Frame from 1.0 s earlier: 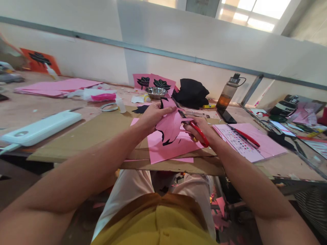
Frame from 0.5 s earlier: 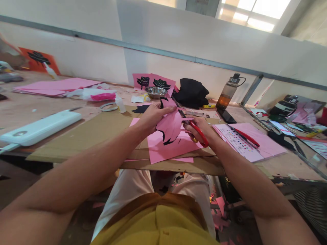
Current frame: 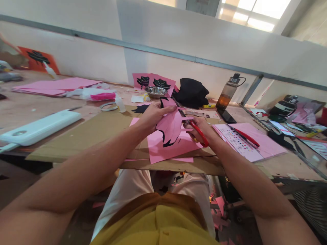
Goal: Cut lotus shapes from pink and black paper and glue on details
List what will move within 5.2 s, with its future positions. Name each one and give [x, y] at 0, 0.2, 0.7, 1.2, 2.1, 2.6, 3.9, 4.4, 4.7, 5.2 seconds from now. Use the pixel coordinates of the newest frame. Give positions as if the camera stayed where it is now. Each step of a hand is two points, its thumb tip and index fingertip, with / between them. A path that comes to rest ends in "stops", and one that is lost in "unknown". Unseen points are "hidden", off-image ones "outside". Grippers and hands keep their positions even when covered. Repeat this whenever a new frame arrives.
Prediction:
pink and black paper lotus cutout: [170, 124] [170, 124] [170, 123] [171, 124] [172, 122] [172, 120] [179, 132] [186, 120] [185, 113] [182, 107]
red-handled scissors: [190, 123] [190, 123] [190, 123] [190, 122] [200, 111] [193, 115] [194, 112] [206, 108] [208, 108] [205, 110]
left hand: [178, 108]/[175, 108] [177, 108]/[175, 108] [177, 108]/[175, 107] [178, 109]/[176, 109] [177, 107]/[174, 108] [175, 104]/[172, 105] [187, 128]/[186, 125] [186, 129]/[183, 126] [181, 116]/[177, 111] [171, 96]/[173, 102]
right hand: [185, 130]/[186, 129] [185, 129]/[187, 129] [183, 127]/[182, 128] [181, 126]/[179, 124] [195, 109]/[191, 109] [180, 122]/[185, 117] [186, 118]/[186, 111] [196, 110]/[198, 107] [197, 112]/[199, 105] [195, 113]/[200, 108]

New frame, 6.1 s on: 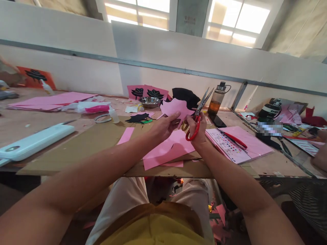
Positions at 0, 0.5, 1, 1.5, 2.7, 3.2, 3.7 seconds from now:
pink and black paper lotus cutout: [176, 110] [163, 104] [162, 104] [173, 114] [161, 102] [169, 105] [182, 108]
red-handled scissors: [197, 114] [193, 116] [193, 114] [190, 116] hidden [189, 114] [199, 111]
left hand: [184, 113]/[177, 114] [169, 109]/[163, 108] [166, 110]/[162, 109] [176, 121]/[174, 119] [163, 106]/[157, 105] [173, 109]/[168, 112] [165, 104]/[162, 103]
right hand: [186, 116]/[192, 111] [185, 115]/[186, 113] [183, 114]/[186, 113] [180, 123]/[184, 115] unknown

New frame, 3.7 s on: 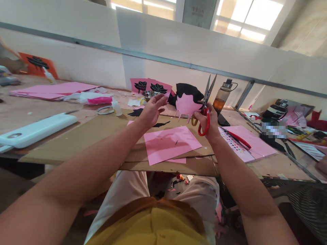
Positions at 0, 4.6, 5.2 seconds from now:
pink and black paper lotus cutout: [187, 104] [167, 121] [168, 121]
red-handled scissors: [204, 108] [184, 119] [186, 118]
left hand: [170, 98]/[167, 97] [178, 109]/[172, 111] [177, 106]/[172, 110]
right hand: [192, 113]/[197, 104] [180, 126]/[179, 124] [181, 125]/[180, 123]

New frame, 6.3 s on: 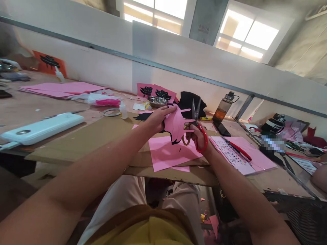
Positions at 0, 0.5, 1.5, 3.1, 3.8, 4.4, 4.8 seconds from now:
pink and black paper lotus cutout: [175, 123] [176, 125] [177, 134] [185, 115] [182, 109] [184, 111] [175, 105]
red-handled scissors: [196, 124] [196, 121] [196, 115] hidden [202, 116] [207, 115] [204, 117]
left hand: [179, 107]/[175, 109] [181, 109]/[178, 111] [189, 126]/[186, 109] [184, 117]/[181, 117] [180, 115]/[175, 115] [175, 111]/[176, 112] [173, 105]/[174, 106]

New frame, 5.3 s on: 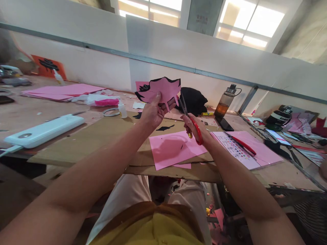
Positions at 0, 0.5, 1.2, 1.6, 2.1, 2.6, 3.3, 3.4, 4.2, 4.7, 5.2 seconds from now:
left hand: [161, 87]/[165, 90] [161, 88]/[165, 92] [161, 91]/[163, 92] [160, 93]/[163, 94] [160, 94]/[163, 94] stops

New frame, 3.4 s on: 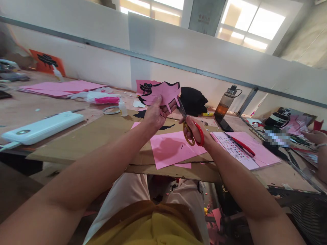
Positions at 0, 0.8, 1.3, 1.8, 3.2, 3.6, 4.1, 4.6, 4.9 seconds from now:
pink and black paper lotus cutout: [162, 95] [162, 95] [162, 95] [162, 95] [161, 96] [162, 96] [177, 105] [184, 112] [190, 114]
red-handled scissors: [186, 119] [186, 119] [186, 119] [186, 119] [187, 120] [194, 116] [208, 114] [201, 114] [203, 115]
left hand: [160, 94]/[163, 93] [160, 95]/[162, 94] [161, 96]/[164, 94] [161, 95]/[164, 94] [160, 93]/[163, 93] [161, 95]/[163, 93] [174, 105]/[173, 107] [178, 107]/[178, 110] [182, 112]/[184, 113]
right hand: [184, 114]/[181, 124] [187, 115]/[179, 124] [184, 115]/[181, 125] [185, 115]/[181, 125] [183, 116]/[182, 126] [189, 112]/[189, 119] [204, 105]/[203, 107] [191, 116]/[195, 112] [193, 115]/[198, 112]

